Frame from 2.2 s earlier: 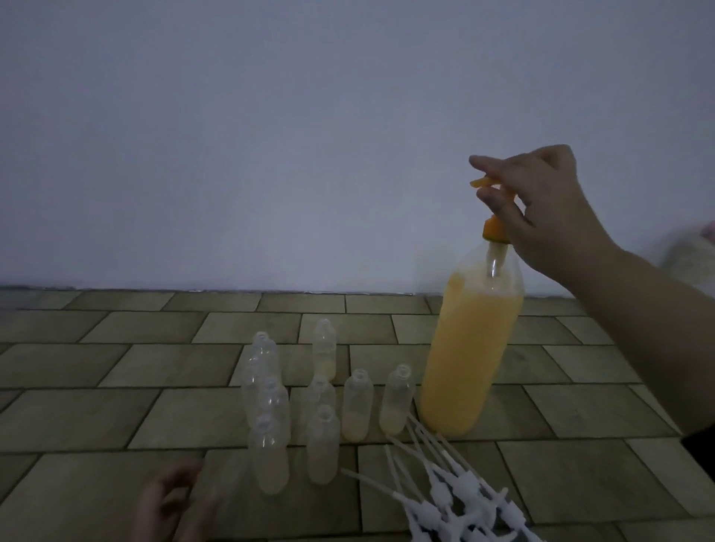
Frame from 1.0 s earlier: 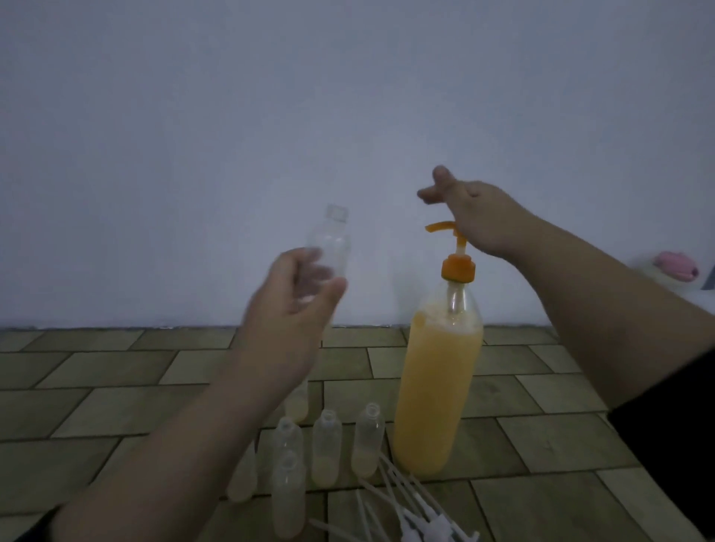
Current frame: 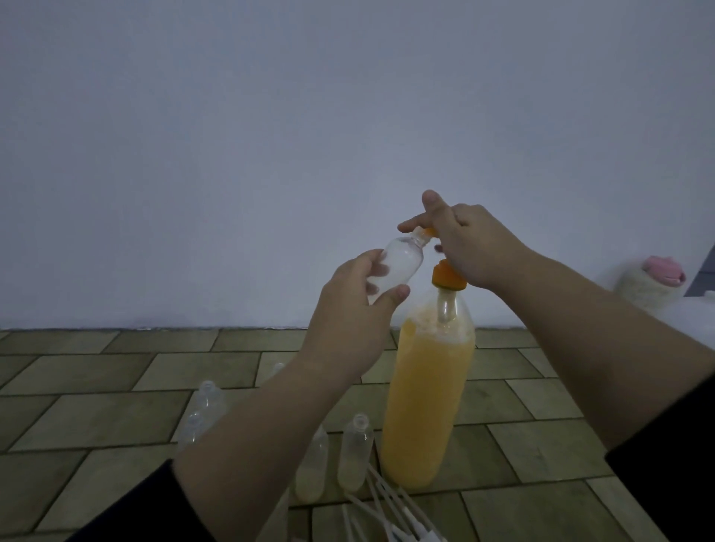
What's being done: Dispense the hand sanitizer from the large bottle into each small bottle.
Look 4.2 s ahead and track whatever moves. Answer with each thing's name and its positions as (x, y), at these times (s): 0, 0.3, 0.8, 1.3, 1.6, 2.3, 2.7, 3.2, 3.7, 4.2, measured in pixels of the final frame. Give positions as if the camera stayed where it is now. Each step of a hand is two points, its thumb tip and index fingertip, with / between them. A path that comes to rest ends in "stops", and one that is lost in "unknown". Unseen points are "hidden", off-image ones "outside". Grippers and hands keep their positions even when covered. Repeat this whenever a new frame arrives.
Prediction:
small clear plastic bottle: (392, 269) (395, 286) (399, 283) (401, 286) (400, 274) (399, 287) (402, 277) (402, 280) (402, 271) (398, 270)
left hand: (402, 278)/(386, 243) (402, 293)/(385, 259) (407, 293)/(395, 261) (413, 295)/(399, 262) (416, 282)/(397, 245) (413, 295)/(397, 260) (415, 287)/(397, 250) (417, 288)/(403, 259) (418, 279)/(404, 252) (415, 276)/(402, 250)
right hand: (427, 187)/(395, 228) (427, 206)/(390, 239) (438, 204)/(408, 252) (447, 207)/(415, 256) (445, 186)/(413, 238) (439, 206)/(408, 262) (444, 200)/(413, 251) (448, 206)/(413, 253) (446, 194)/(412, 241) (440, 189)/(409, 243)

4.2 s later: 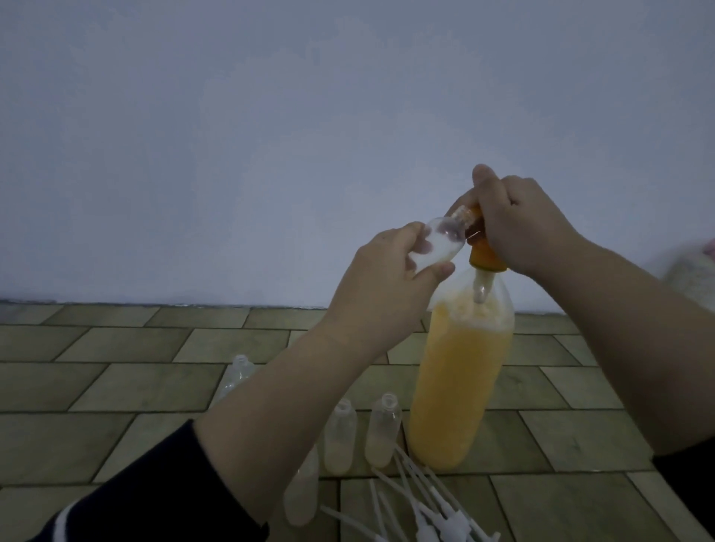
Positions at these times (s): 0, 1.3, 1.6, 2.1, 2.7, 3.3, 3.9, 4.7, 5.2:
small clear plastic bottle: (433, 247) (336, 307) hidden outside (221, 541) stops
small clear plastic bottle: (224, 413) (224, 413) (224, 413) (224, 413) (224, 413) (212, 432) (372, 262) (432, 239) (438, 239)
left hand: (452, 253)/(437, 226) (361, 291)/(349, 264) (245, 460)/(225, 433) (250, 504)/(219, 468) (228, 460)/(225, 410) (226, 443)/(224, 413) (392, 276)/(378, 226) (447, 251)/(432, 192) (448, 251)/(443, 200)
right hand: (482, 160)/(444, 219) (481, 239)/(485, 187) (482, 236)/(486, 186) (479, 245)/(487, 191) (481, 248)/(489, 191) (482, 241)/(479, 189) (492, 248)/(480, 191) (462, 262)/(475, 199) (491, 224)/(476, 194)

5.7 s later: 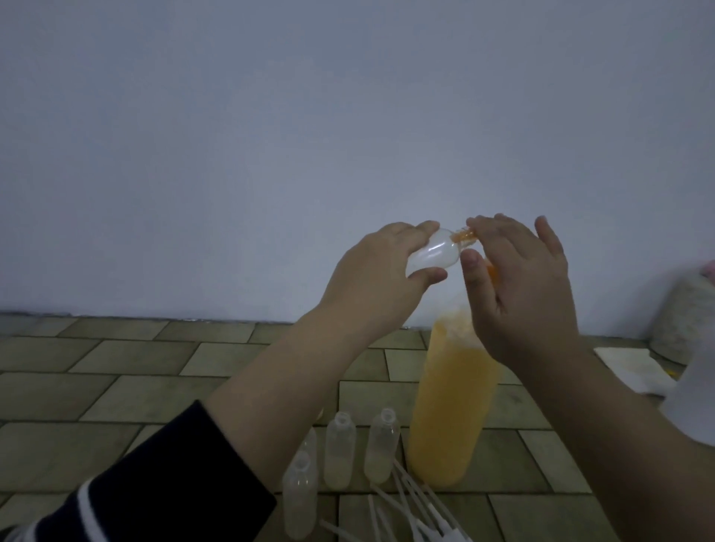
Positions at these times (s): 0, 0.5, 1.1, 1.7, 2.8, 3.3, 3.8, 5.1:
small clear plastic bottle: (430, 255) (427, 255) (430, 264) (425, 271) (423, 270) (423, 267) (422, 270) outside
left hand: (444, 260)/(436, 211) (442, 262)/(435, 214) (442, 273)/(435, 225) (436, 285)/(430, 231) (428, 258)/(419, 281) (440, 279)/(425, 251) (443, 283)/(425, 255) outside/(268, 481)
right hand: (467, 244)/(469, 220) (478, 236)/(467, 219) (492, 244)/(466, 235) (496, 252)/(466, 238) (498, 245)/(465, 235) (494, 247)/(463, 236) (490, 253)/(465, 243) (506, 231)/(472, 219)

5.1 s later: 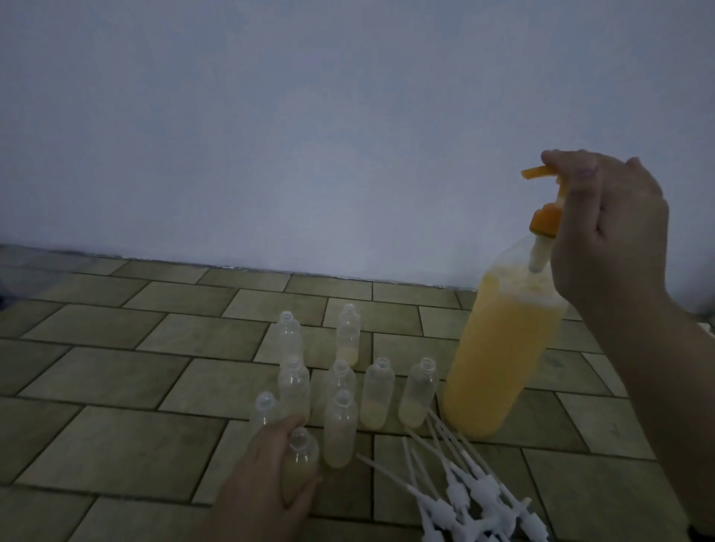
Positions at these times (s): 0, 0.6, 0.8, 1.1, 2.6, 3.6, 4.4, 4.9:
small clear plastic bottle: (299, 467) hidden hidden hidden (314, 450) stops
small clear plastic bottle: (340, 429) (347, 413) (350, 407) (354, 398) (472, 232) (465, 227) (471, 236) (474, 236)
left hand: (328, 497)/(315, 411) (381, 405)/(353, 364) (357, 402)/(350, 358) (379, 392)/(364, 361) (501, 204)/(505, 204) (498, 187)/(505, 206) (501, 194)/(510, 218) (508, 193)/(514, 218)
right hand: (597, 162)/(549, 153) (596, 161)/(546, 156) (591, 163)/(546, 153) (577, 168)/(556, 143) (580, 165)/(555, 146) (571, 170)/(548, 153) (577, 169)/(545, 158) (583, 173)/(550, 163)

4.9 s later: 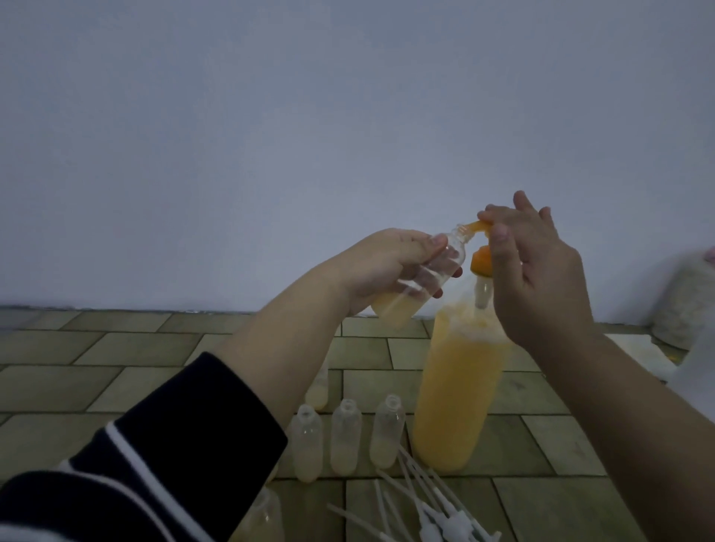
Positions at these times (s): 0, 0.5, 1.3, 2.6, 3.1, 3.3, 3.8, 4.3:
small clear plastic bottle: (421, 278) (418, 277) (421, 281) (421, 275) (425, 278) (425, 280) (422, 288) (370, 345)
left hand: (445, 240)/(454, 260) (442, 239)/(452, 260) (446, 245)/(456, 265) (450, 233)/(460, 256) (450, 237)/(458, 255) (451, 239)/(459, 259) (447, 244)/(455, 262) (404, 312)/(391, 296)
right hand: (501, 225)/(479, 212) (497, 226)/(475, 214) (509, 235)/(484, 224) (509, 220)/(479, 214) (506, 223)/(482, 212) (510, 230)/(487, 216) (508, 229)/(479, 222) (511, 213)/(477, 212)

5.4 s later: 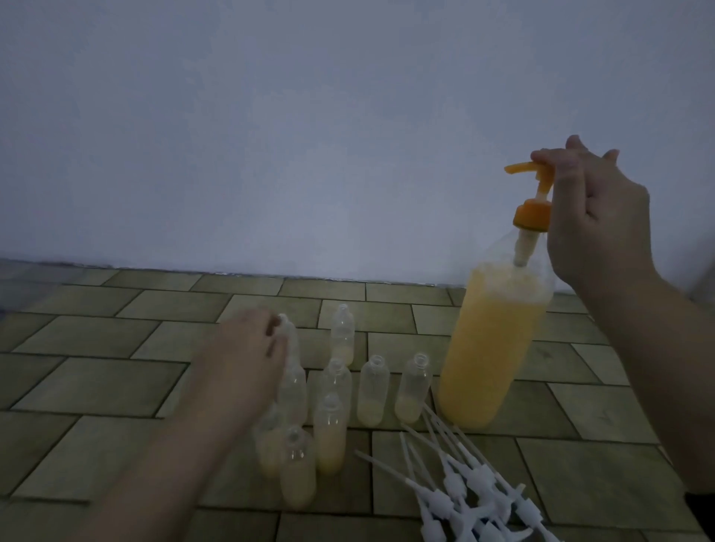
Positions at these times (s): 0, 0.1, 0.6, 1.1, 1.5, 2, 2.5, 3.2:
small clear plastic bottle: (293, 394) (293, 394) (294, 393) (296, 265) (435, 225) (471, 202) (475, 203) (462, 229)
left hand: (290, 323)/(286, 316) (280, 343)/(271, 325) (299, 400)/(293, 367) (314, 248)/(307, 248) (457, 188)/(452, 215) (482, 200)/(475, 185) (493, 193)/(485, 183) (489, 199)/(481, 216)
right hand: (575, 158)/(534, 158) (575, 158)/(535, 156) (575, 158)/(535, 156) (572, 158)/(533, 157) (573, 160)/(532, 158) (567, 160)/(528, 158) (564, 169)/(535, 158) (547, 192)/(525, 180)

